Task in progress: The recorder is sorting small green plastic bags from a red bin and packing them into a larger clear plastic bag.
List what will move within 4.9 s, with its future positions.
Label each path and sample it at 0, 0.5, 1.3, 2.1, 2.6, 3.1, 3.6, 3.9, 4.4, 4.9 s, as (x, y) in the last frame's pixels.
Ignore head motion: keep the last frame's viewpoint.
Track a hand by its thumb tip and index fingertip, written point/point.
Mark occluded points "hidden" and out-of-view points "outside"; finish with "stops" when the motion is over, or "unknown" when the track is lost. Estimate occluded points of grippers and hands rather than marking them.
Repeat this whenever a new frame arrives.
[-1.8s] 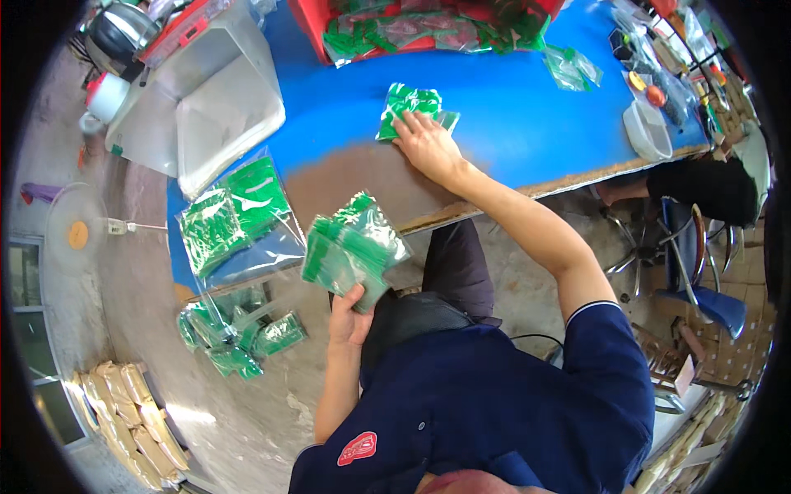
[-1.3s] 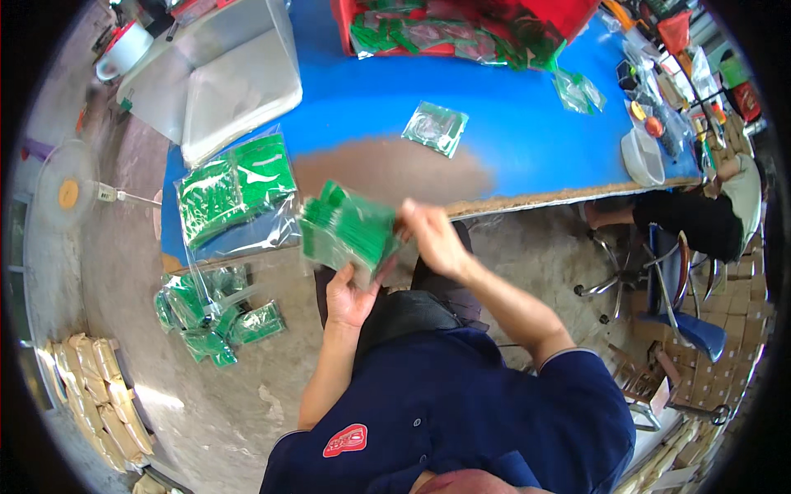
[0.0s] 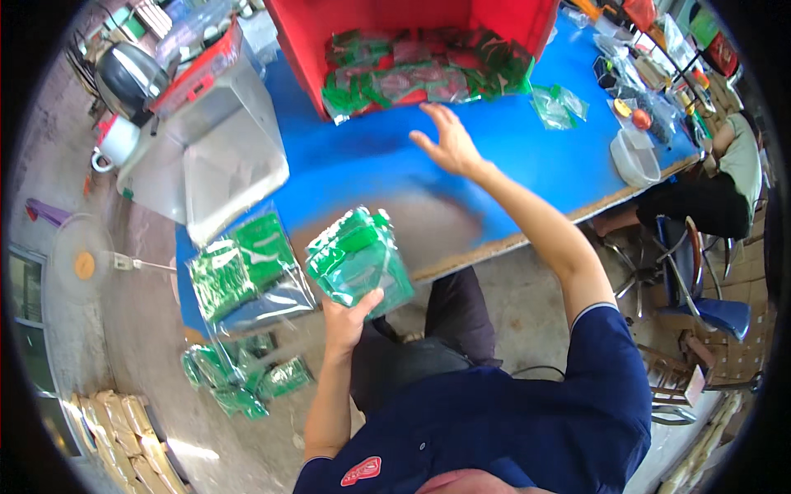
stack of small green bags: (358, 262) (351, 253) (354, 306) (359, 328) (357, 320) (348, 318) (341, 324) (350, 304) (345, 310) (342, 313)
left hand: (386, 297)/(366, 266) (378, 267)/(355, 255) (365, 337)/(357, 307) (363, 359)/(359, 328) (353, 353)/(363, 313) (346, 345)/(346, 320) (337, 355)/(347, 326) (344, 338)/(349, 310) (341, 344)/(343, 321) (338, 345)/(338, 317)
right hand: (413, 139)/(422, 107) (402, 81)/(428, 59) (398, 190)/(411, 153) (397, 296)/(389, 268) (398, 268)/(398, 234) (390, 287)/(364, 261) (379, 288)/(377, 278) (413, 254)/(433, 229) (395, 277)/(409, 246) (361, 230)/(378, 226)

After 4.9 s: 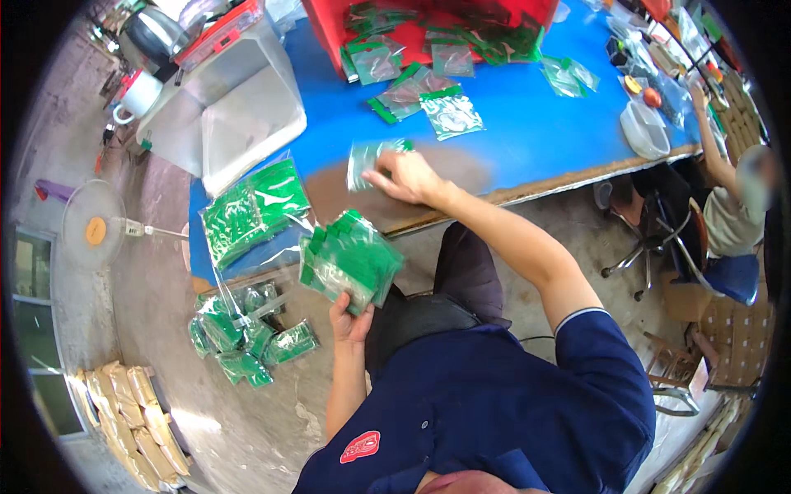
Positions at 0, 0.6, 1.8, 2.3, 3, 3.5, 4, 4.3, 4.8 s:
stack of small green bags: (350, 259) (367, 243) (392, 159) (386, 176) (388, 186) (405, 233) (411, 258) (419, 248) (393, 239)
left hand: (344, 291)/(346, 265) (359, 281)/(365, 259) (392, 191)/(335, 159) (393, 211)/(337, 157) (400, 211)/(366, 178) (363, 227)/(349, 204) (349, 261)/(311, 239) (285, 277)/(275, 242) (301, 251)/(299, 245)
right hand: (373, 173)/(390, 171) (408, 235)/(398, 212) (389, 190)/(397, 143) (401, 187)/(406, 137) (399, 211)/(394, 135) (399, 247)/(394, 202) (412, 247)/(404, 223) (426, 223)/(418, 221) (387, 223)/(385, 212)

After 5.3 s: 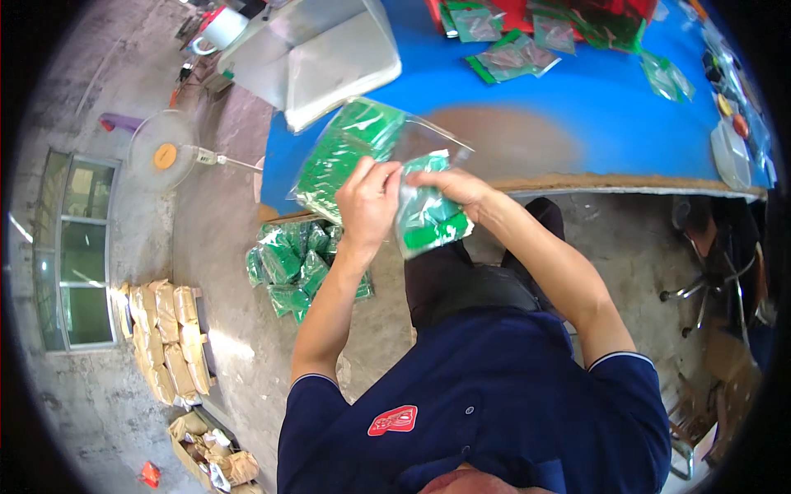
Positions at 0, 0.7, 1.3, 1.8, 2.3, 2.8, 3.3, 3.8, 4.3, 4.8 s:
stack of small green bags: (430, 206) (405, 141) hidden hidden hidden hidden hidden hidden hidden hidden
large clear packing bag: (365, 158) (368, 151) (392, 154) (410, 164) (414, 157) (416, 159) (412, 170) (406, 160) (375, 150) (375, 150)
left hand: (393, 170)/(391, 165) (389, 122)/(383, 122) (354, 158)/(351, 137) (376, 146)/(377, 120) (364, 165)/(356, 133) (372, 168)/(364, 143) (360, 162)/(358, 152) (400, 177)/(393, 134) (367, 183)/(358, 143) (371, 183)/(361, 143)
right hand: (410, 173)/(404, 177) (428, 120)/(383, 133) (381, 113)/(360, 131) (432, 104)/(442, 120) (434, 139)/(442, 148) (413, 159)/(428, 174) (403, 200)/(401, 206) (556, 86)/(564, 76) (598, 57)/(585, 25) (570, 22)/(574, 8)

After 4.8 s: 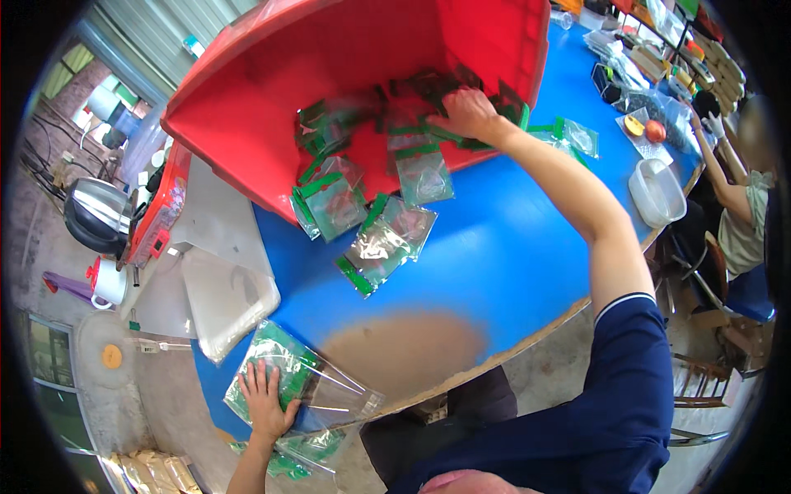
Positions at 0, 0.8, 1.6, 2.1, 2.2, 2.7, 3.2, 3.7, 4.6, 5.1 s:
large clear packing bag: (294, 385) (294, 385) (294, 385) (294, 385) (294, 385) (294, 385) (294, 385) (294, 385) (294, 385) (270, 397)
small bunch of green-edged clear bags: (566, 138) (566, 138) (566, 138) (566, 138) (566, 138) (574, 153) hidden hidden hidden hidden
loose pile of small green bags: (480, 117) (507, 174) (488, 206) (478, 223) (484, 203) (424, 252) stops
left hand: (300, 398)/(276, 367) (362, 270)/(335, 214) (413, 268)/(373, 227) (440, 295)/(397, 247) (439, 293)/(393, 245) (422, 280)/(373, 251) (431, 295)/(367, 250) (445, 304)/(386, 260) (375, 312)/(327, 282) (280, 378)/(245, 358)
right hand: (444, 133)/(445, 107) (461, 225)/(467, 185) (458, 210)/(477, 171) (466, 204)/(483, 189) (479, 175)/(491, 167) (552, 145)/(566, 125) (430, 200)/(440, 177) (413, 106)/(414, 83) (457, 173)/(449, 163) (445, 237)/(445, 233)

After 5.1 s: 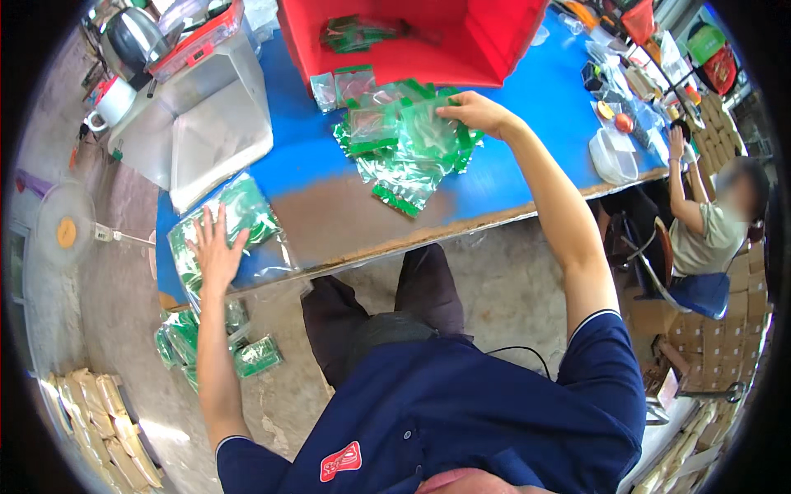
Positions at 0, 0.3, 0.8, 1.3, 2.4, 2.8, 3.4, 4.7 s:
stack of small green bags: hidden (381, 246) (365, 247) (358, 250) (358, 255) (347, 260) (354, 265) (337, 268)
left hand: (244, 232)/(216, 205) (372, 258)/(352, 203) (355, 258)/(363, 250) (353, 263)/(370, 254) (368, 272)/(365, 259) (359, 270)/(355, 257) (368, 279)/(363, 261) (343, 292)/(342, 270)
right hand: (435, 116)/(433, 119) (378, 220)/(373, 221) (449, 156)/(443, 136) (390, 270)/(380, 255) (409, 222)/(405, 187) (395, 229)/(383, 205) (390, 243)/(378, 229) (368, 173)/(383, 135)

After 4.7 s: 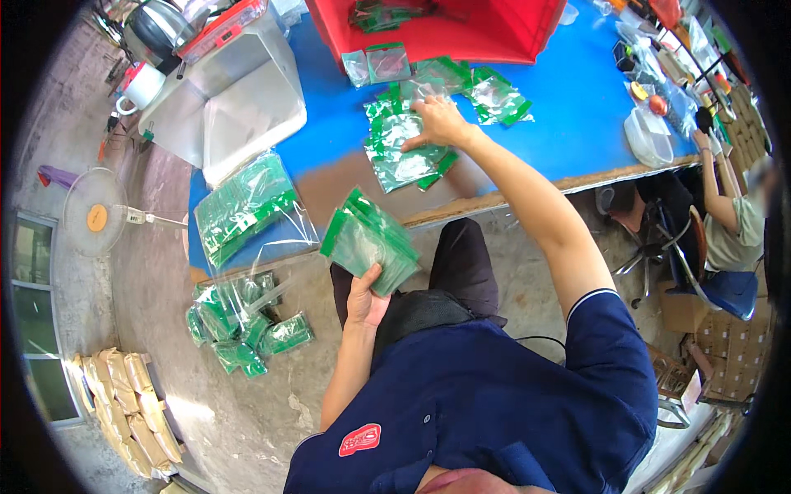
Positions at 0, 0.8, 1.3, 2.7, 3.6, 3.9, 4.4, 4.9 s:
stack of small green bags: (370, 242) (353, 239) (349, 215) (366, 233) (357, 252) (368, 243) (359, 250) (349, 246)
loose pile of small green bags: (426, 117) (425, 103) (425, 103) (445, 100) (417, 120) stops
left hand: (375, 266)/(374, 245) (362, 259)/(359, 240) (368, 245)/(351, 220) (372, 252)/(366, 232) (368, 279)/(366, 256) (372, 264)/(371, 247) (364, 277)/(362, 255) (354, 273)/(360, 246)
right hand: (401, 149)/(415, 112) (387, 188)/(390, 175) (384, 185)/(399, 142) (403, 130)/(413, 104) (401, 213)/(397, 173) (391, 180)/(388, 152) (391, 155)/(391, 125) (380, 212)/(381, 204)

